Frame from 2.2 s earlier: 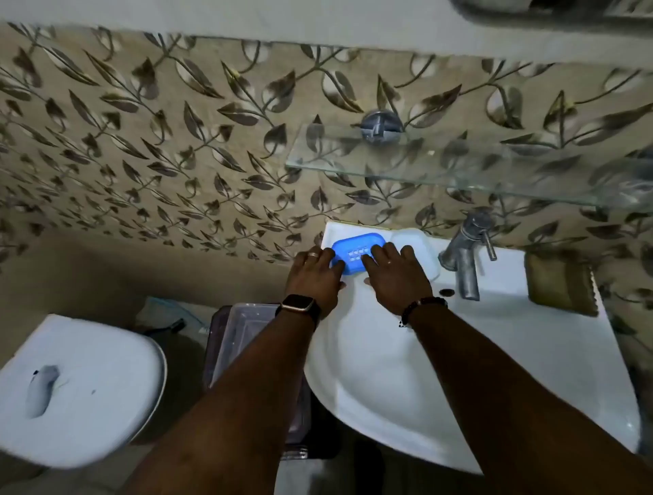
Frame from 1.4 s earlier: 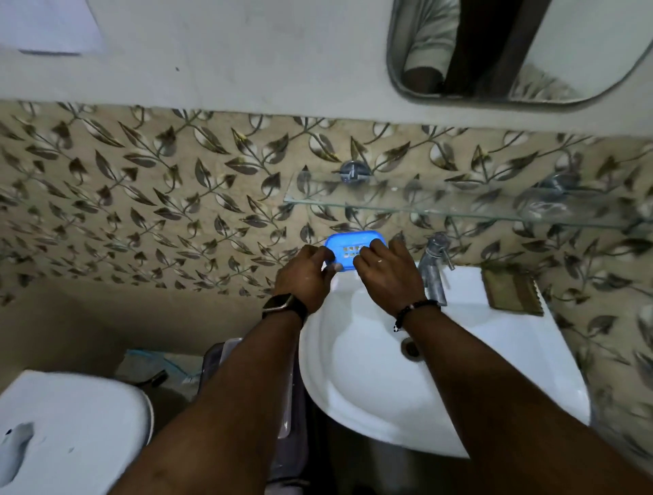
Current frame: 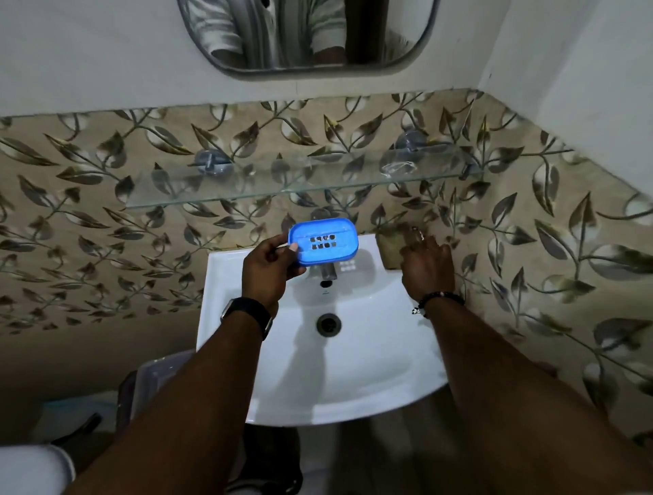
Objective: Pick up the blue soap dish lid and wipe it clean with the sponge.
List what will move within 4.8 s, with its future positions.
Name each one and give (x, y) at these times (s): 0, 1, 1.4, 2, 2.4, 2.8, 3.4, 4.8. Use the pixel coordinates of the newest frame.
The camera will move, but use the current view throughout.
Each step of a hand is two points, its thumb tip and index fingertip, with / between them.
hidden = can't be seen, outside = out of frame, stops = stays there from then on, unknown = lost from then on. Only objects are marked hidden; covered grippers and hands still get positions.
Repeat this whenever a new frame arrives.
blue slotted soap dish lid: (323, 241) (322, 241) (342, 227) (285, 246) (288, 230) (287, 221) (285, 218) (310, 215)
olive-brown sponge cloth: (396, 246) (405, 252) (317, 234) (302, 251) (298, 265) (290, 268) (286, 258) (275, 260)
left hand: (295, 247)/(291, 239) (295, 248)/(291, 242) (309, 261)/(311, 246) (281, 254)/(286, 251) (273, 250)/(275, 242) (268, 240)/(271, 230) (265, 239)/(269, 227) (270, 241)/(273, 232)
right hand: (417, 267)/(409, 262) (432, 229)/(424, 235) (309, 265)/(303, 249) (316, 244)/(317, 231) (306, 253)/(301, 247) (280, 249)/(273, 249) (285, 247)/(269, 243) (285, 244)/(279, 230)

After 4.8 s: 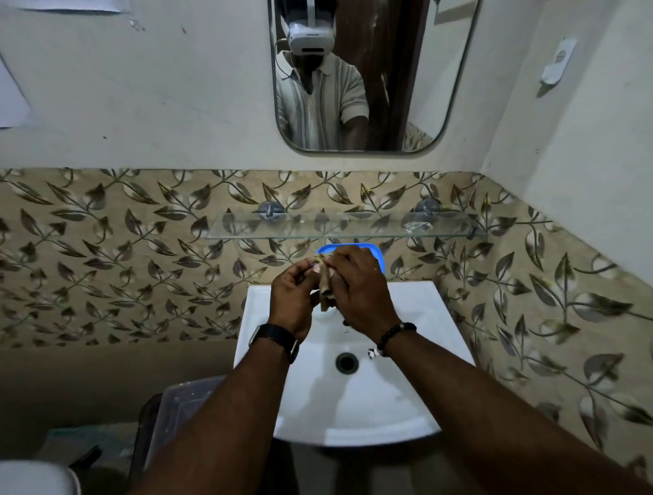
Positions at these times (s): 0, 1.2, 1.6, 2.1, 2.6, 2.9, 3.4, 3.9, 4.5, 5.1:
blue slotted soap dish lid: (352, 253) (322, 269) (318, 271) (320, 287) (311, 283) (340, 281) (352, 248) (360, 282) (360, 263) (367, 259)
olive-brown sponge cloth: (324, 283) (354, 305) (342, 289) (330, 291) (327, 280) (340, 252) (389, 245) (368, 244) (395, 254) (349, 272)
left hand: (320, 270)/(323, 263) (304, 268)/(307, 263) (303, 270)/(306, 266) (309, 285)/(315, 275) (310, 270)/(318, 271) (322, 273)/(323, 276) (318, 252)/(320, 256) (337, 257)/(346, 258) stops
right hand: (335, 270)/(330, 261) (337, 283)/(334, 283) (341, 265)/(335, 263) (341, 299)/(328, 287) (346, 281)/(327, 276) (357, 257)/(341, 249) (392, 239)/(394, 231) (373, 246)/(369, 237) (392, 244)/(387, 251) (359, 280)/(346, 271)

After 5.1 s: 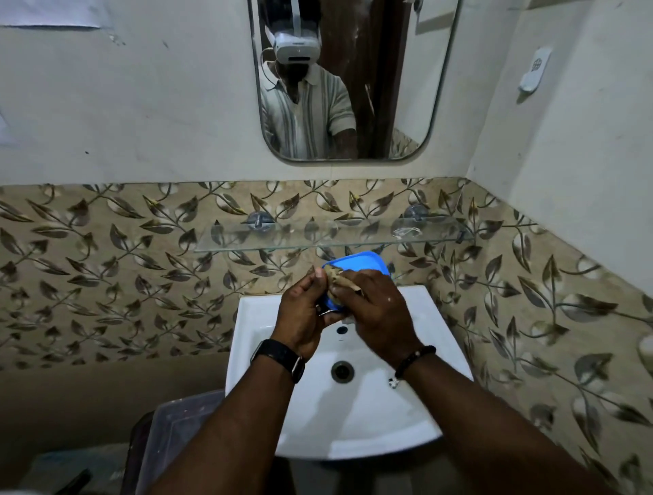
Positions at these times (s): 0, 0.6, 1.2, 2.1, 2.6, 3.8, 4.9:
blue slotted soap dish lid: (357, 267) (341, 282) (335, 275) (347, 271) (355, 297) (265, 304) (267, 312)
olive-brown sponge cloth: (340, 282) (362, 256) (352, 268) (423, 292) (395, 327) (284, 329) (279, 335)
left hand: (323, 269)/(339, 271) (317, 270)/(332, 270) (308, 265)/(323, 266) (326, 282)/(329, 273) (329, 309)/(338, 299) (241, 317)/(233, 302) (253, 319)/(239, 312)
right hand: (350, 290)/(337, 281) (372, 276)/(359, 259) (356, 293)/(347, 274) (437, 274)/(425, 289) (384, 288)/(375, 297) (276, 304)/(288, 296) (271, 315)/(282, 313)

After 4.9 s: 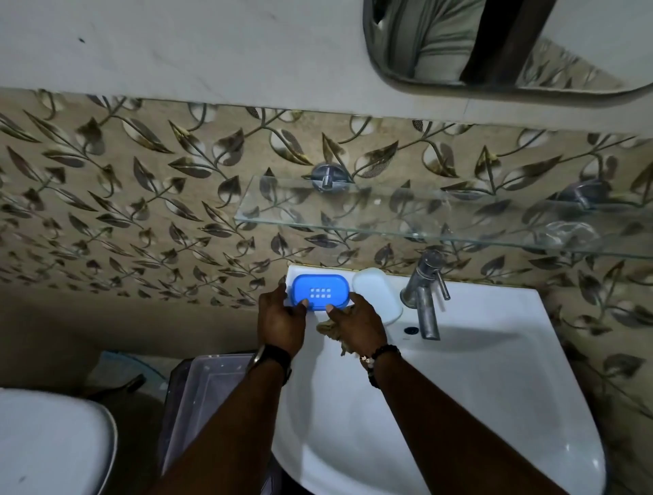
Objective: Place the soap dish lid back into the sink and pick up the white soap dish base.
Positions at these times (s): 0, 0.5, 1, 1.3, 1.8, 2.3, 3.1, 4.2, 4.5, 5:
olive-brown sponge cloth: (334, 330) (336, 334) (378, 333) (471, 356) (548, 358) (530, 308) (523, 296) (524, 319) stops
left hand: (303, 303)/(286, 289) (330, 322)/(331, 314) (361, 292)/(369, 305) (469, 312)/(466, 326) (540, 336)/(535, 330) (511, 308)/(509, 286) (518, 328)/(528, 303) (365, 332)/(367, 297) (365, 335)/(375, 306) (365, 357)/(368, 330)
right hand: (326, 304)/(339, 300) (336, 298)/(346, 297) (386, 321)/(392, 299) (483, 358)/(476, 337) (561, 352)/(562, 348) (557, 302)/(558, 296) (518, 341)/(527, 306) (382, 331)/(374, 306) (388, 332)/(383, 335) (395, 363)/(387, 361)

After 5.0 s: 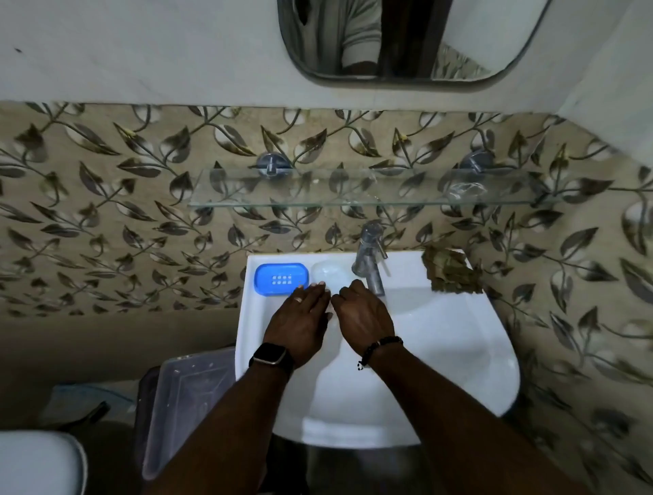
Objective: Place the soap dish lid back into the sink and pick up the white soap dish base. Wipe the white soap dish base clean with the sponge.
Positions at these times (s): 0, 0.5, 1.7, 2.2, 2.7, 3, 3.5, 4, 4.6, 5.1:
white soap dish base: (332, 276) (349, 318) (366, 315) (375, 282) (368, 289) (375, 283) (384, 287) (350, 305) (340, 287) (331, 280)
olive-brown sponge cloth: (451, 269) (451, 269) (451, 269) (441, 262) (437, 263) (451, 273) (361, 288) (362, 294) (357, 284) (348, 272)
left hand: (324, 318)/(325, 295) (334, 333)/(342, 302) (342, 309)/(343, 315) (359, 275)/(365, 279) (356, 278)/(358, 281) (360, 275)/(366, 275) (366, 297)/(373, 297) (345, 308)/(355, 307) (325, 294)/(333, 302) (311, 285)/(321, 288)
right hand: (349, 317)/(342, 316) (354, 324)/(351, 325) (423, 342)/(406, 339) (448, 267)/(446, 267) (437, 274)/(432, 277) (464, 260)/(458, 257) (391, 323)/(371, 314) (368, 316)/(360, 308) (380, 300)/(366, 295) (348, 295)/(355, 280)

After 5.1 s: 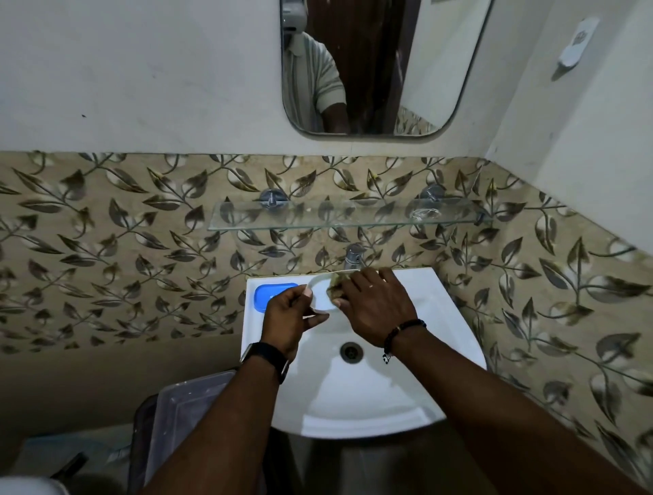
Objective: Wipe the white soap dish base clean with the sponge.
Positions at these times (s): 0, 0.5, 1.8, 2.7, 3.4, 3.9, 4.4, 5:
white soap dish base: (323, 293) (328, 312) (368, 259) (362, 270) (363, 312) (346, 310) (353, 303) (375, 299)
olive-brown sponge cloth: (338, 284) (340, 307) (371, 287) (372, 288) (394, 329) (374, 317) (396, 301) (421, 282)
left hand: (310, 291)/(317, 294) (319, 292)/(329, 290) (347, 286)/(352, 297) (352, 284)/(356, 292) (348, 330)/(354, 325) (327, 309)/(329, 309) (331, 302)/(335, 308) (352, 298)/(358, 299)
right hand: (340, 295)/(345, 285) (339, 318)/(338, 308) (383, 264)/(377, 261) (368, 305)/(367, 299) (383, 333)/(384, 324) (369, 323)/(375, 318) (385, 299)/(395, 279) (425, 278)/(424, 264)

